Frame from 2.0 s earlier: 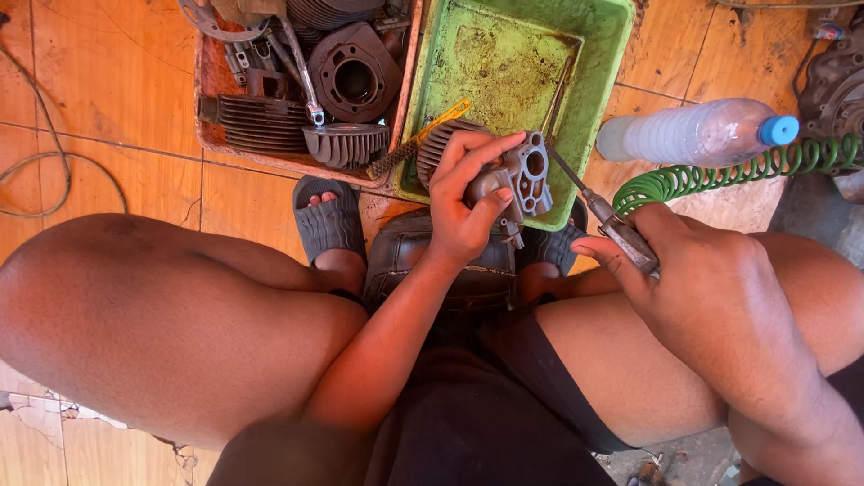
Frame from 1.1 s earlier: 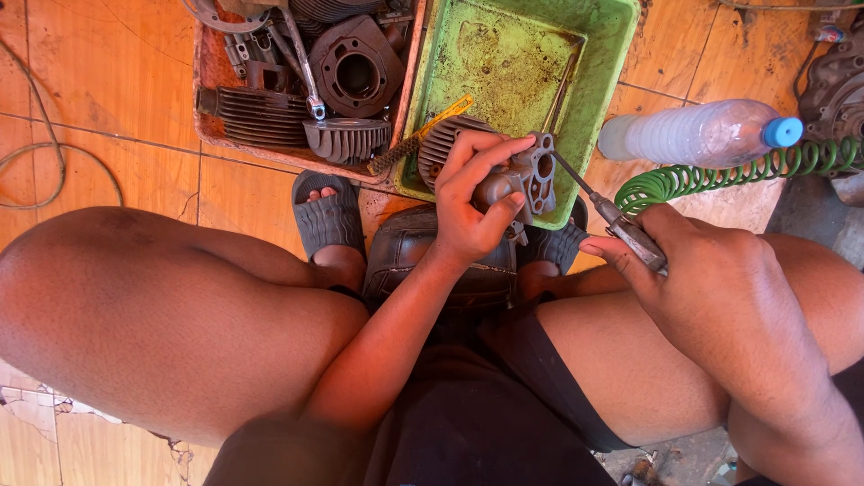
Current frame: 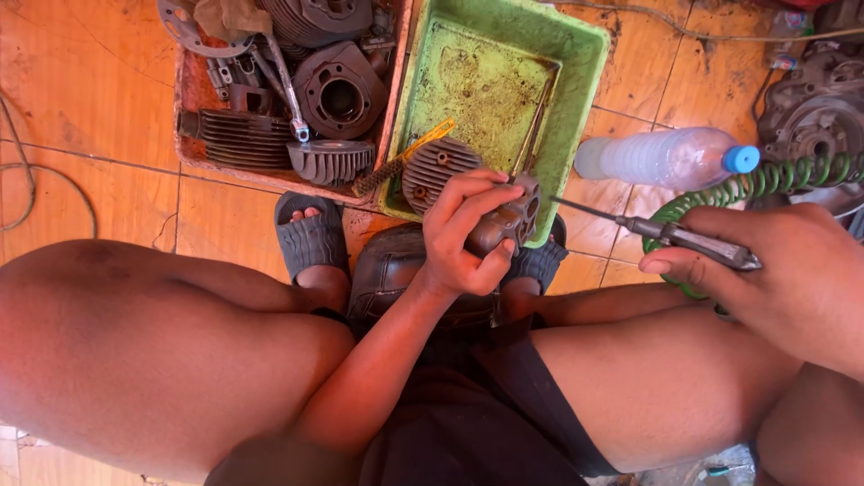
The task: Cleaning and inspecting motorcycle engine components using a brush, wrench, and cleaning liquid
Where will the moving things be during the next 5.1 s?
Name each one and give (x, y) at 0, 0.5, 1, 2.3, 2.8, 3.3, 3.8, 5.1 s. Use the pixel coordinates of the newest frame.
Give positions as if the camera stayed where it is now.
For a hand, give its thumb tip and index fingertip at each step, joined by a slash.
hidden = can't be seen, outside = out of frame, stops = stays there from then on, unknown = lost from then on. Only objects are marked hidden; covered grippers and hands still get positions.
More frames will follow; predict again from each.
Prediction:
grey metal carburetor body: (505, 220) (506, 214) (474, 184) (437, 155) (441, 156) (451, 164) (445, 163) (473, 164)
air blow gun with green coiled hose: (675, 236) (647, 247) (615, 297) (547, 274) (548, 265) (521, 244) (578, 248) (543, 263)
left hand: (507, 236)/(515, 188) (509, 232)/(500, 209) (447, 161)/(480, 140) (423, 165)/(447, 129) (416, 156)/(447, 129) (416, 153)/(454, 133) (409, 156)/(437, 128) (430, 149)/(460, 131)
right hand: (654, 267)/(700, 271) (619, 282)/(679, 271) (589, 329)/(624, 284) (523, 304)/(561, 276) (523, 293)/(572, 268) (499, 262)/(553, 249) (545, 265)/(583, 260) (518, 290)/(561, 270)

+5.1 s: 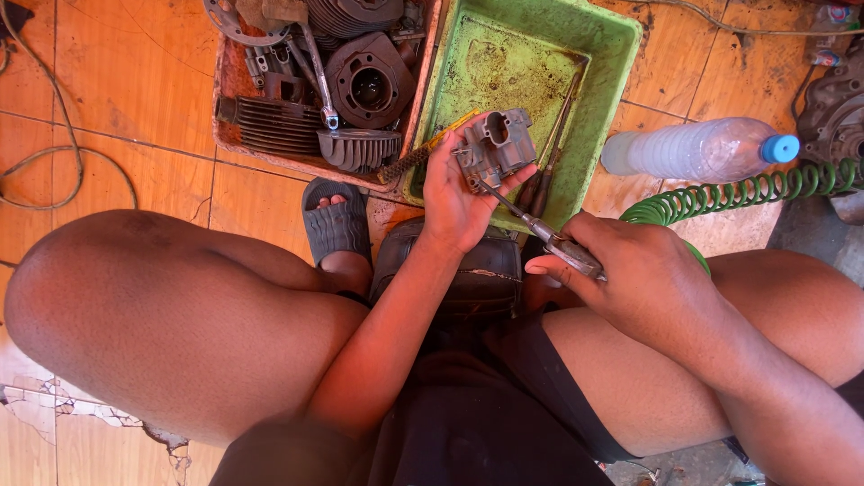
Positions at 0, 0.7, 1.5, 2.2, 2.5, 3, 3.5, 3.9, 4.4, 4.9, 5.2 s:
grey metal carburetor body: (494, 150) (504, 156) (496, 158) (497, 154) (491, 153) (483, 150) (489, 151) (486, 149) (471, 134) (452, 131) (460, 129)
air blow gun with green coiled hose: (562, 247) (557, 238) (569, 248) (571, 246) (579, 249) (599, 256) (583, 261) (562, 260) (554, 266) (542, 252) (555, 224)
left hand: (452, 134)/(483, 117) (452, 137)/(498, 122) (459, 145)/(492, 132) (483, 165)/(487, 130) (469, 153)/(482, 126) (454, 139)/(470, 125) (468, 146)/(472, 125) (451, 136)/(477, 122) (450, 125)/(478, 110) (425, 130)/(487, 122) (452, 139)/(476, 118)
right hand: (536, 274)/(580, 256) (533, 264)/(578, 247) (543, 274)/(591, 260) (545, 272)/(596, 261) (548, 277)/(584, 257) (566, 283)/(609, 270) (553, 291)/(593, 276) (536, 284)/(582, 263) (528, 294)/(569, 271) (517, 280)/(560, 256) (525, 254)/(568, 230)

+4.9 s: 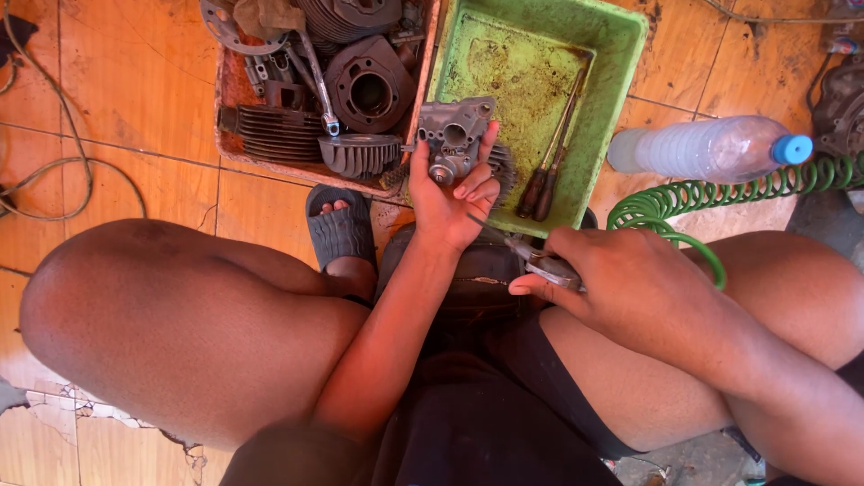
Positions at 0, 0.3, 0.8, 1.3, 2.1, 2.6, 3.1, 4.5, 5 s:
grey metal carburetor body: (452, 138) (461, 136) (461, 130) (456, 127) (547, 107) hidden hidden hidden (548, 193)
air blow gun with green coiled hose: (544, 263) (556, 235) (561, 260) (573, 259) (730, 105) (773, 73) (778, 88) (554, 143) (524, 194)
left hand: (425, 137)/(488, 127) (452, 146)/(476, 124) (455, 139)/(466, 127) (442, 141)/(489, 141) (543, 112)/(519, 124) (585, 161)/(566, 166) (579, 181)/(565, 188) (571, 187)/(554, 135) (542, 202)/(543, 172)
right hand: (518, 292)/(562, 266) (526, 266)/(569, 241) (534, 287)/(581, 266) (545, 287)/(594, 265) (680, 124)/(727, 118) (720, 92)/(784, 87) (726, 103)/(799, 106) (524, 184)/(578, 149) (559, 66)/(559, 77)

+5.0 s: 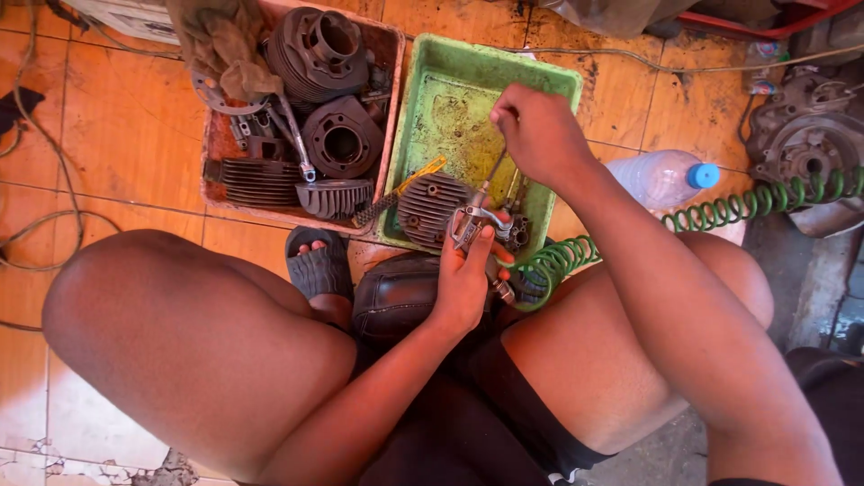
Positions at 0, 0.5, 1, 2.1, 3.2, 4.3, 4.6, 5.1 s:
air blow gun with green coiled hose: (473, 223) (454, 216) (456, 215) (456, 213) (439, 214) (522, 234) (514, 264) (524, 276)
left hand: (488, 229)/(488, 203) (462, 211)/(476, 220) (463, 209)/(475, 226) (464, 207)/(478, 220) (412, 196)/(436, 180) (251, 102)/(262, 109) (291, 133)/(291, 150) (297, 115)/(295, 129)
right hand: (494, 115)/(496, 123) (496, 109)/(488, 124) (488, 108)/(485, 119) (489, 83)/(494, 113) (408, 167)/(436, 179) (529, 250)/(516, 218) (531, 288)/(506, 240) (539, 301)/(528, 262)

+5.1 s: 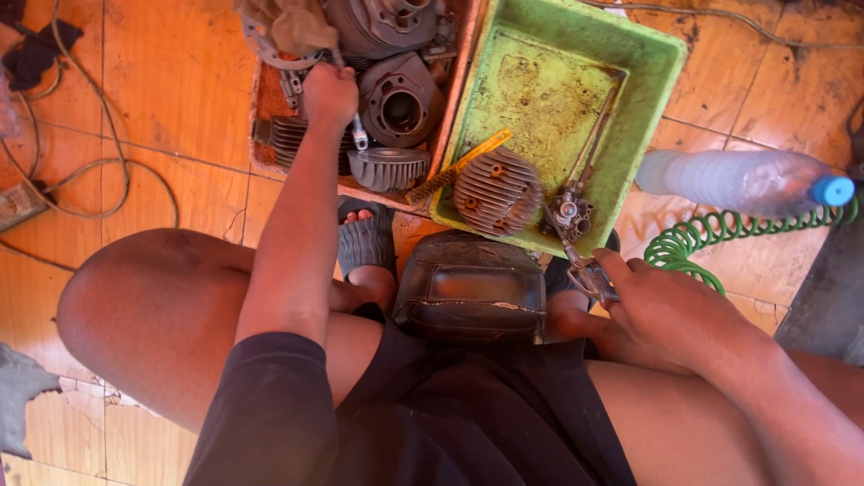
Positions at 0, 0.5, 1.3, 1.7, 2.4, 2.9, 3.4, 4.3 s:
air blow gun with green coiled hose: (590, 277) (604, 300) (658, 294) (624, 274) (631, 267) stops
chrome kick-start lever: (348, 94) (332, 62) (685, 217) (654, 194) (348, 169) (93, 140) (360, 44) (572, 133)
clear plastic bottle with blue cap: (740, 181) (740, 181) (740, 181) (740, 181) (740, 181) (740, 181) (740, 181) (726, 161)
left hand: (347, 68)/(343, 84) (300, 14)/(310, 7) (547, 170)/(531, 198) (524, 154)/(512, 180) (341, 67)/(330, 115) (90, 21)/(181, 86) outside/(349, 88) (518, 115)/(528, 160)
right hand: (611, 312)/(601, 266) (612, 330)/(611, 283) (630, 317)/(654, 295) (604, 296)/(627, 277) (640, 234)/(666, 240) (403, 187)/(411, 156) (723, 142)/(749, 122) (675, 170)/(741, 155)

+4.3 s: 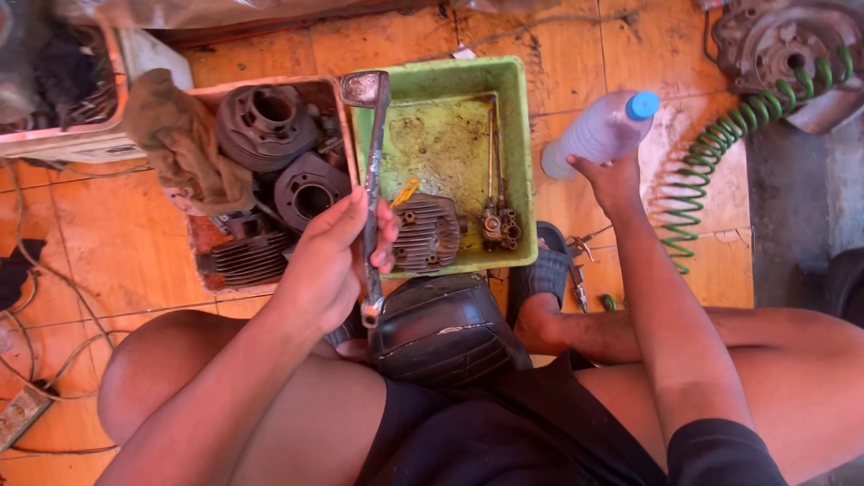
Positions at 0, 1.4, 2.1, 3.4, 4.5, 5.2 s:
chrome kick-start lever: (373, 196) (311, 222) (309, 214) (314, 207) (315, 213) (286, 205)
clear plastic bottle with blue cap: (601, 135) (464, 229) (459, 201) (455, 164) (385, 114) (429, 188)
left hand: (361, 188)/(389, 216) (284, 191)/(308, 200) (292, 185)/(312, 196) (293, 188)/(314, 186) (303, 198)/(322, 206) (293, 192)/(295, 207)
right hand: (567, 159)/(614, 125) (446, 282)/(398, 190) (435, 255)/(382, 185) (433, 226)/(378, 161) (350, 169)/(323, 87) (404, 242)/(368, 164)

